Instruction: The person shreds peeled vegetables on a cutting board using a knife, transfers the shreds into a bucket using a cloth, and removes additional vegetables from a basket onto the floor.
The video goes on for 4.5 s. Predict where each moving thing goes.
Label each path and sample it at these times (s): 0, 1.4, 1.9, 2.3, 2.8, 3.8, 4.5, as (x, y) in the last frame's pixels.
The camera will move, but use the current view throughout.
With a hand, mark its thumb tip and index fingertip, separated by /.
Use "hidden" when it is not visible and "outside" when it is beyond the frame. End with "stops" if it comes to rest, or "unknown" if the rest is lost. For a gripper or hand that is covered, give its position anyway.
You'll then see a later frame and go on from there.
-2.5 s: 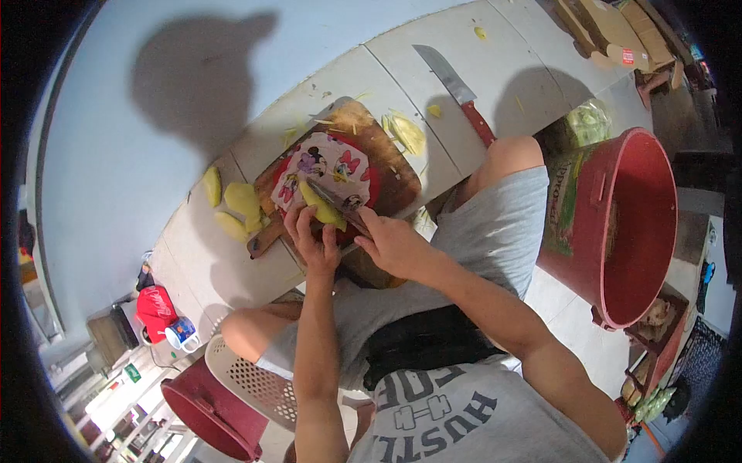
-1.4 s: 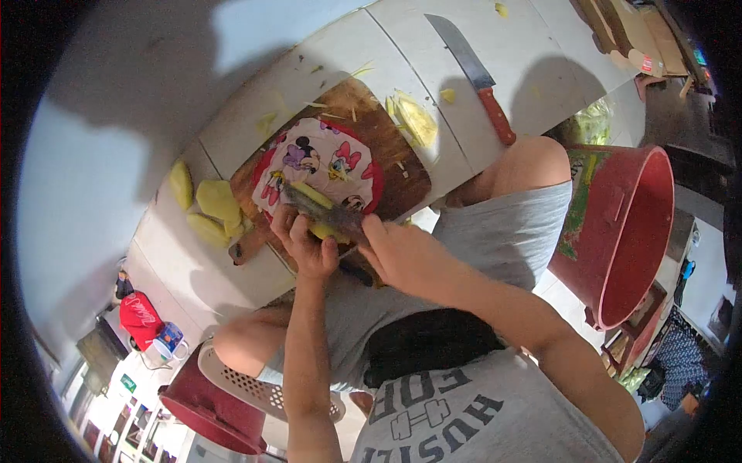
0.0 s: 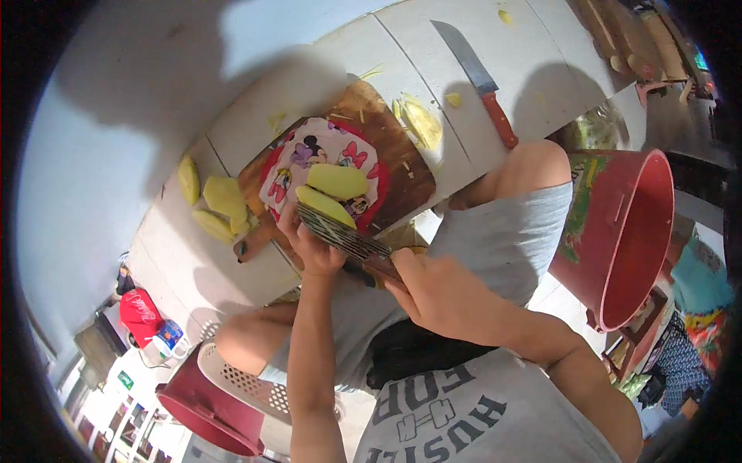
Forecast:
multi-blade shredding knife with brown handle: (354, 244) (344, 214) (354, 246) (344, 219) (356, 252) (353, 245) (349, 251)
right hand: (392, 287)/(407, 271) (369, 246)/(382, 233) (390, 285)/(405, 268) (369, 242)/(381, 229) (394, 291)/(408, 277) (389, 282)/(404, 267) (389, 294)/(403, 280)

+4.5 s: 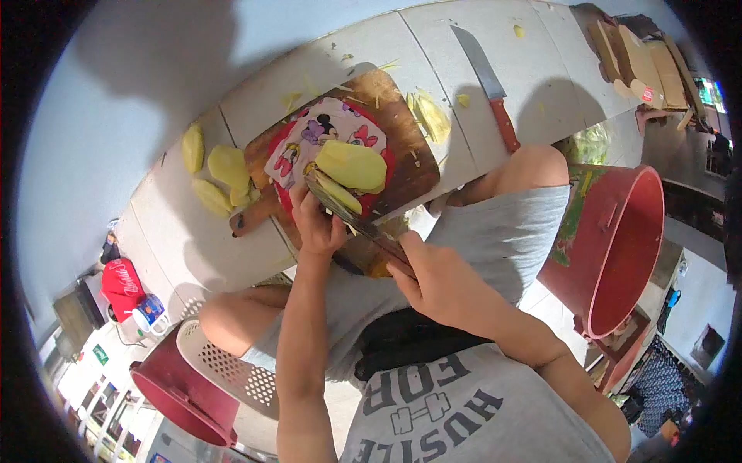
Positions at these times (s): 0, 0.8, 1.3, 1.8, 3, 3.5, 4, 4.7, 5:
multi-blade shredding knife with brown handle: (357, 223) (353, 211) (349, 203) (354, 193) (445, 126) (430, 143) (365, 168) (337, 177) (336, 172)
peeled pale green vegetable: (345, 176) (345, 173) (348, 171) (351, 176) (362, 174) (347, 180) (331, 177) (327, 159) (327, 158)
left hand: (348, 209)/(323, 181) (348, 209)/(328, 186) (345, 205)/(325, 187) (321, 212)/(304, 193) (379, 186)/(365, 151) (358, 194)/(363, 162) (341, 207)/(338, 187) (345, 196)/(347, 165) (338, 199)/(338, 179)
right hand: (393, 271)/(408, 258) (378, 247)/(391, 236) (370, 232)/(383, 217) (381, 222)/(386, 204) (454, 175)/(459, 163) (443, 186)/(449, 168) (386, 196)/(402, 183) (370, 211)/(387, 190) (372, 198)/(389, 182)

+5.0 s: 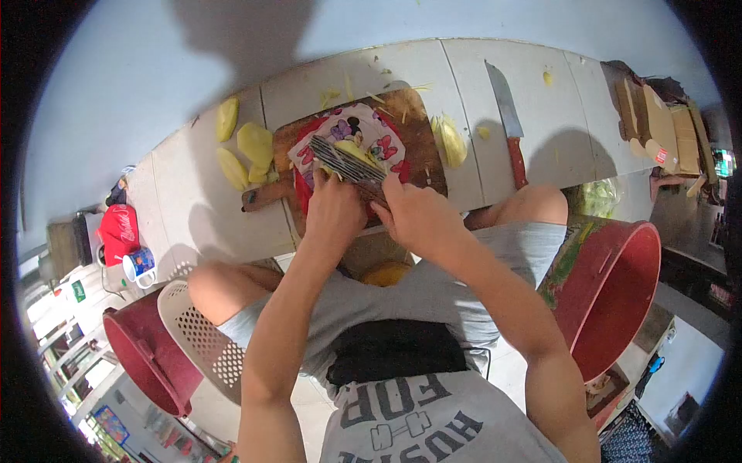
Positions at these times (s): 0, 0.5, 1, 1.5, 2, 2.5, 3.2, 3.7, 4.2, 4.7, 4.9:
multi-blade shredding knife with brown handle: (355, 169) (354, 167) (356, 167) (355, 165) (360, 167) (356, 172) (356, 179) (357, 178) (359, 182) (353, 189) (354, 186)
right hand: (381, 200)/(400, 189) (382, 208)/(401, 196) (385, 209)/(400, 196) (382, 203)/(398, 188) (383, 202)/(399, 188) (382, 213)/(397, 199) (380, 212)/(392, 190) (379, 209)/(397, 197) (378, 211)/(395, 197) (376, 219)/(393, 207) (378, 212)/(393, 201)

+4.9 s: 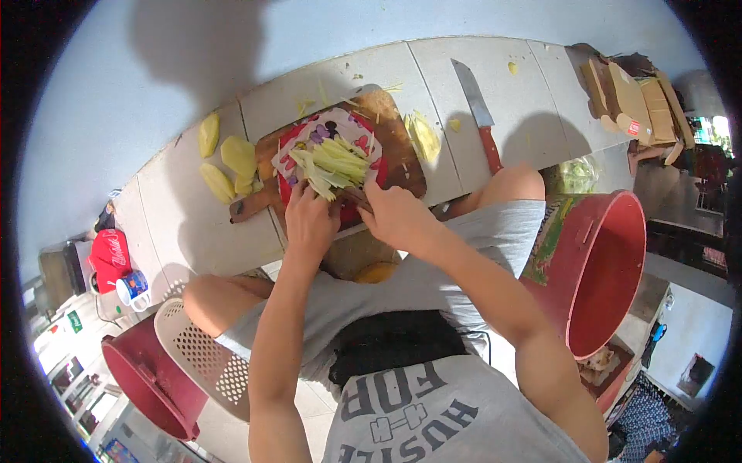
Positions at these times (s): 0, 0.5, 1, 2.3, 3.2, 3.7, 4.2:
multi-blade shredding knife with brown handle: (336, 185) (341, 187) (335, 188) (327, 201) (334, 200) stops
left hand: (332, 201)/(333, 186) (334, 203)/(335, 189) (332, 204)/(334, 191) (330, 210)/(334, 193) (321, 206)/(325, 196) (319, 208)/(321, 198) (321, 203)/(319, 195)
right hand: (361, 207)/(375, 195) (361, 218)/(375, 207) (362, 214)/(375, 204) (354, 228)/(367, 215) (357, 226)/(370, 217) (355, 231)/(369, 220) (357, 224)/(371, 211)

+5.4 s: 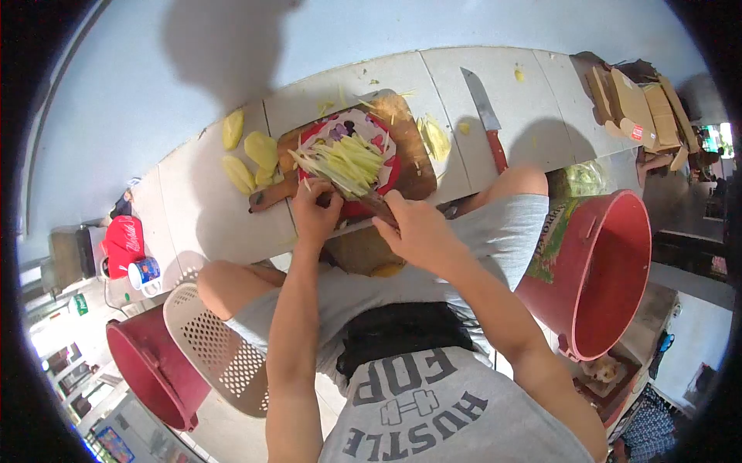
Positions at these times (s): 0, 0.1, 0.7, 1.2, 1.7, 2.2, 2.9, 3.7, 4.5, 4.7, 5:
multi-blade shredding knife with brown handle: (354, 191) (367, 177) (393, 176) (399, 178) (399, 190) (404, 180) (406, 167) (424, 151) (430, 148) stops
red-edged cartoon print cloth: (347, 154) (347, 154) (347, 154) (347, 154) (347, 154) (347, 154) (347, 154) (349, 160) (360, 164) (360, 169) (358, 174)
peeled pale green vegetable: (343, 163) (343, 163) (343, 163) (343, 163) (352, 160) (343, 167) (353, 166) (353, 166) (364, 164) (365, 166) (358, 174)
left hand: (335, 194)/(332, 187) (337, 201)/(333, 197) (354, 203)/(360, 190) (354, 209)/(369, 191) (348, 207)/(375, 178) (334, 159)/(337, 131) (290, 156)/(301, 129) (309, 177)/(304, 175) (352, 144)/(372, 128) (346, 150)/(355, 139) (339, 158)/(332, 145)
right hand: (379, 222)/(393, 209) (393, 214)/(406, 199) (413, 216)/(414, 191) (417, 219)/(415, 193) (416, 224)/(414, 200) (426, 219)/(429, 198) (426, 206)/(428, 187) (433, 192)/(442, 173) (438, 190)/(448, 172) stops

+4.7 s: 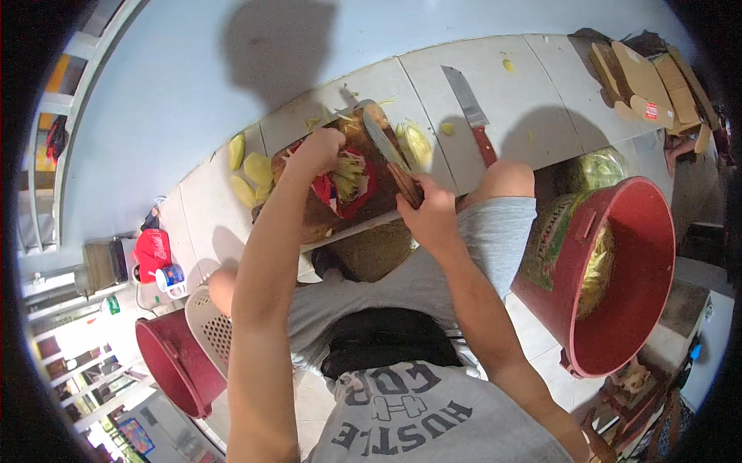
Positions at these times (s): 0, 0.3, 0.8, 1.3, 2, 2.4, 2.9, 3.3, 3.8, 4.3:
multi-blade shredding knife with brown handle: (390, 153) (393, 152) (399, 155) (404, 158) (391, 170) (398, 177) (303, 187) (373, 155) (367, 164) (377, 142)
red-edged cartoon print cloth: (344, 179) (339, 185) (348, 156) (642, 274) (631, 276) (343, 196) (220, 258) (256, 232) (290, 181) (323, 184)
peeled pale green vegetable: (347, 177) (337, 185) (346, 149) (662, 268) hidden hidden hidden hidden hidden hidden
left hand: (326, 163)/(335, 152) (318, 172)/(312, 160) (311, 131)/(311, 116) (664, 248)/(680, 220) (660, 270)/(680, 232) (330, 183)/(333, 62) (195, 245)/(177, 211) (235, 226)/(221, 194) (256, 171)/(246, 139) (269, 220)/(258, 202)
right hand: (402, 196)/(411, 177) (405, 197)/(413, 181) (406, 196)/(416, 181) (403, 192)/(399, 182) (399, 203)/(406, 189) (392, 194)/(405, 181) (309, 203)/(323, 197) (381, 169)/(392, 171) (370, 179)/(382, 172) (402, 186)/(407, 159)

